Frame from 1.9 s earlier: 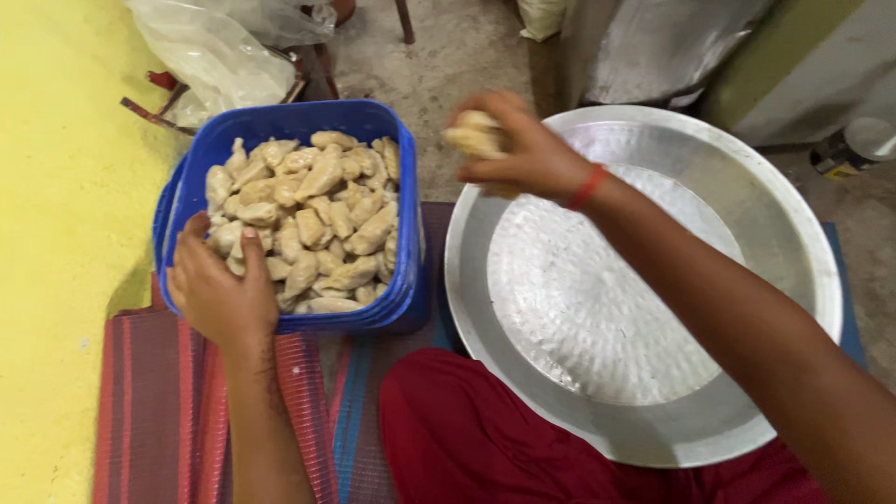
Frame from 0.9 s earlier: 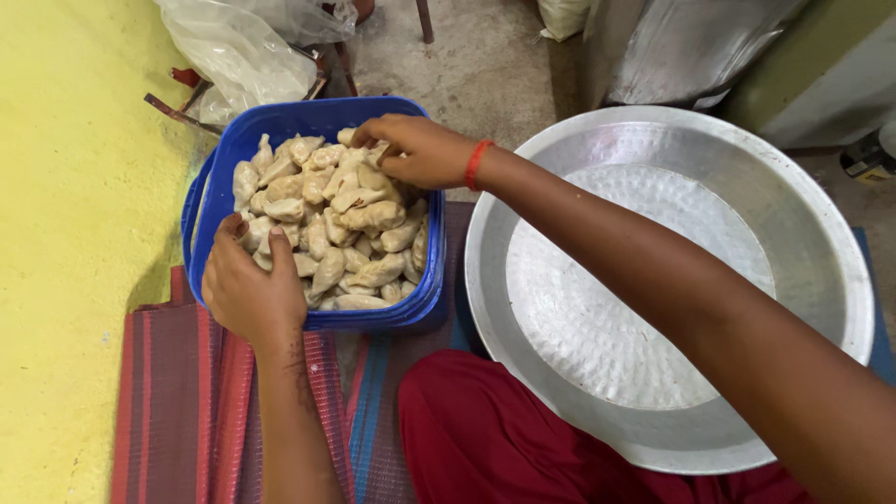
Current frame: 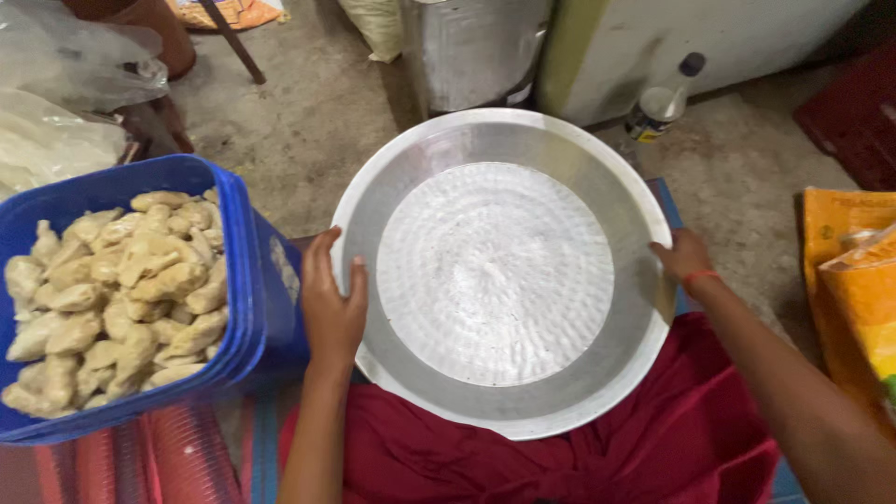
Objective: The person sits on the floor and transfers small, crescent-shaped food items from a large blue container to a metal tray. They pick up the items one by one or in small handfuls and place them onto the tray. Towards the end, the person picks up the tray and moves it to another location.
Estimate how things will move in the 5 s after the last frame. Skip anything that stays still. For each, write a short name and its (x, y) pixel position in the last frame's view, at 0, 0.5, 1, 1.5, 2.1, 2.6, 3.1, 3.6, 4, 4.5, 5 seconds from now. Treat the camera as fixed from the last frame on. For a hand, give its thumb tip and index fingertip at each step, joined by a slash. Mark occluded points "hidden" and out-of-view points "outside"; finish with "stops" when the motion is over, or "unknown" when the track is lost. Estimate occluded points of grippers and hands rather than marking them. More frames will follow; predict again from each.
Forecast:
large round metal tray: (500, 273) (525, 288) (633, 331) (674, 357) (592, 325) (608, 292) outside outside outside outside outside
left hand: (354, 263)/(330, 238) (369, 303)/(343, 313) (396, 340)/(355, 342) (390, 391)/(344, 394) (415, 373)/(390, 383) (409, 438)/(386, 470) (558, 495)/outside (543, 456)/(490, 501) outside outside outside/(763, 390)
right hand: (652, 242)/(668, 233) (674, 242)/(702, 237) (869, 267)/outside outside (777, 214)/(784, 202) (811, 187)/(815, 175) outside outside outside outside unknown

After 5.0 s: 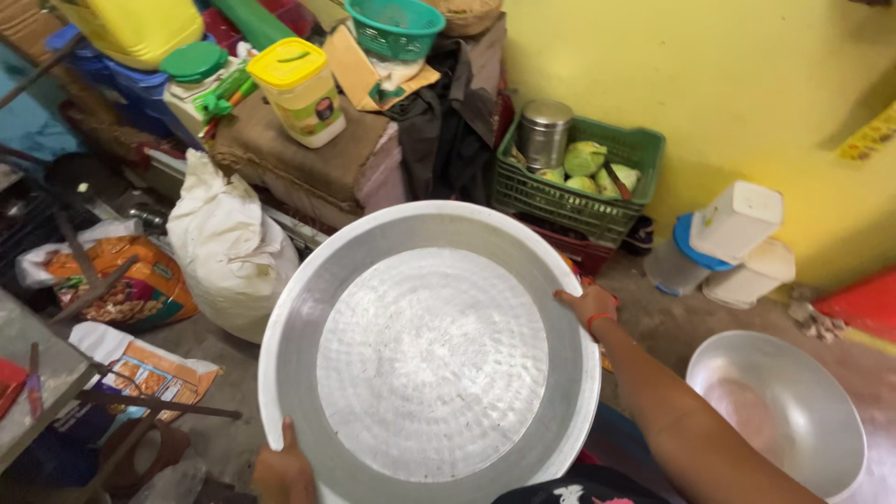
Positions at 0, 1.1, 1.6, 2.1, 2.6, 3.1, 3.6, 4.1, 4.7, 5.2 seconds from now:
large round metal tray: (431, 361) (371, 379) (359, 382) (380, 352) (399, 340) (414, 360) (507, 337) (575, 349) (597, 372) (592, 426)
left hand: (288, 418)/(278, 456) outside outside (259, 455)/(266, 490) (279, 420)/(285, 451) (321, 380)/(319, 411) (386, 361)/(377, 392) (442, 351)/(426, 379) (463, 372)/(446, 403) (452, 443)/(436, 472)
right hand: (556, 293)/(577, 300) (449, 274)/(469, 273) (423, 264)/(444, 262) (465, 253)/(484, 254) (493, 252)/(510, 256) (516, 281)/(533, 284) (633, 289)/(652, 301) (719, 324)/(740, 343) (728, 343)/(755, 365) (717, 388)/(735, 403)

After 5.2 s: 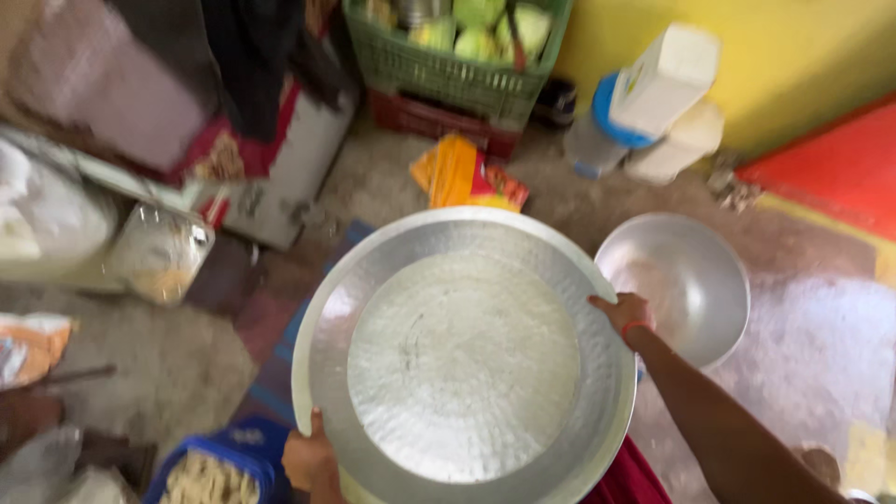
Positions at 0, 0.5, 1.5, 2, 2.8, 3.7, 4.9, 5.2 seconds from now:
large round metal tray: (463, 364) (432, 364) (418, 341) (424, 314) (460, 321) stops
large perforated metal colander: (672, 291) (672, 291) (672, 291) (672, 291) (672, 291) (706, 292) (589, 237) (463, 287)
left hand: (317, 408)/(306, 437) (317, 416)/(311, 446) (345, 412)/(331, 424) (384, 376)/(354, 366) (498, 265)/(482, 249) (548, 269)/(542, 266) (401, 221)/(410, 233) (360, 270)/(356, 276)
right hand: (587, 298)/(603, 306) (543, 312)/(566, 317) (539, 305)/(542, 308) (505, 306)/(509, 281) (517, 256)/(514, 259) (697, 312)/(665, 319) (656, 334)/(653, 331) (565, 337)/(562, 328)

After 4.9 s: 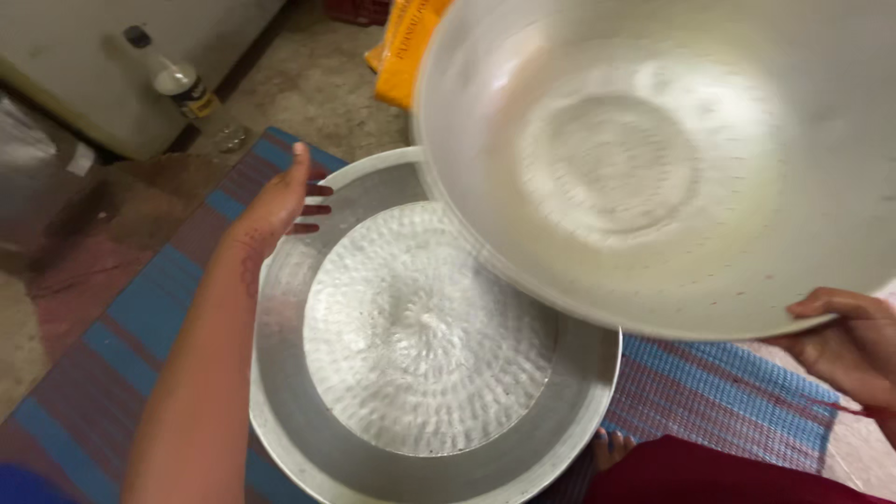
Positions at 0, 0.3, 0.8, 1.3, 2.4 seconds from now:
large perforated metal colander: (644, 154) (433, 262) (417, 328) (424, 325) (424, 325)
left hand: (298, 146)/(326, 178) (240, 253)/(242, 266) (246, 361)/(243, 367) (208, 414)/(254, 423) (72, 457)/(142, 460)
right hand: (785, 311)/(758, 308) (617, 334)/(601, 317) (580, 360)/(574, 358) (611, 261)/(605, 293) (505, 175)/(518, 149)

